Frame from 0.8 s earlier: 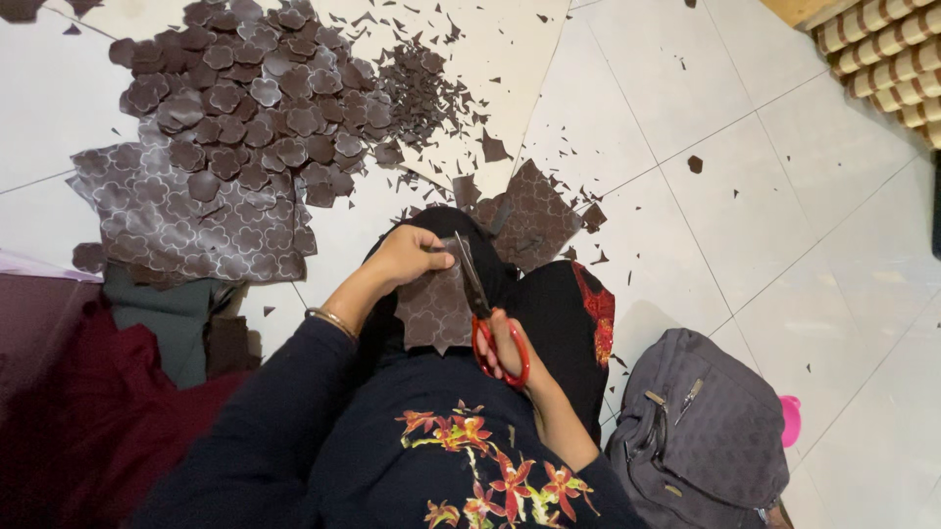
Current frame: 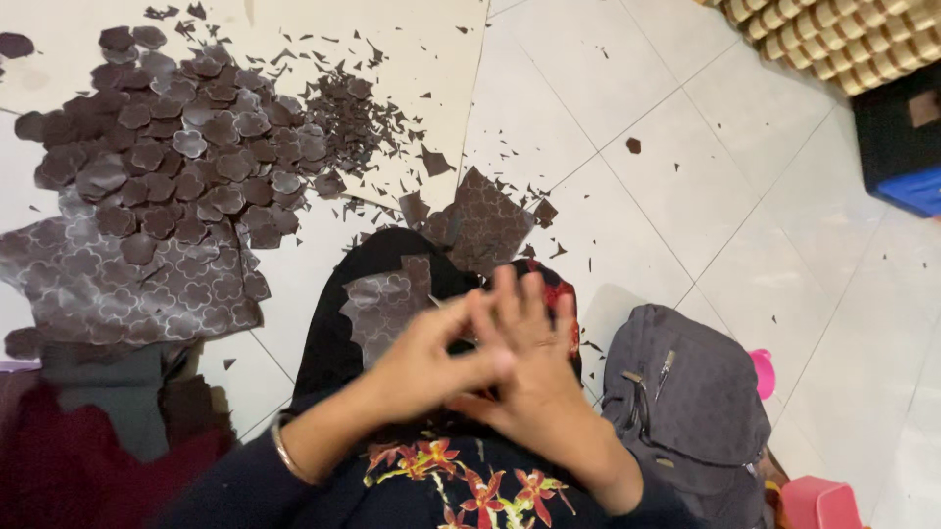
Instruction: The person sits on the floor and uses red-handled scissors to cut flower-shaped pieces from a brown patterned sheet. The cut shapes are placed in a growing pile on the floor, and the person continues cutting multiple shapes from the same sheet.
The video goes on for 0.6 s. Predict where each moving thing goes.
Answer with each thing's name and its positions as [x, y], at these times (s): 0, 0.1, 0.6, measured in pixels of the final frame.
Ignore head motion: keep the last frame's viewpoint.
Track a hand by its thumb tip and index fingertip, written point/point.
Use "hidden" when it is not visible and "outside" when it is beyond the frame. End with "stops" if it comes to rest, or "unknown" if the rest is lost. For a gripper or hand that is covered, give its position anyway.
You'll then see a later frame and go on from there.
right hand: [463, 385]/[487, 296] [453, 377]/[470, 295] [442, 392]/[461, 304]

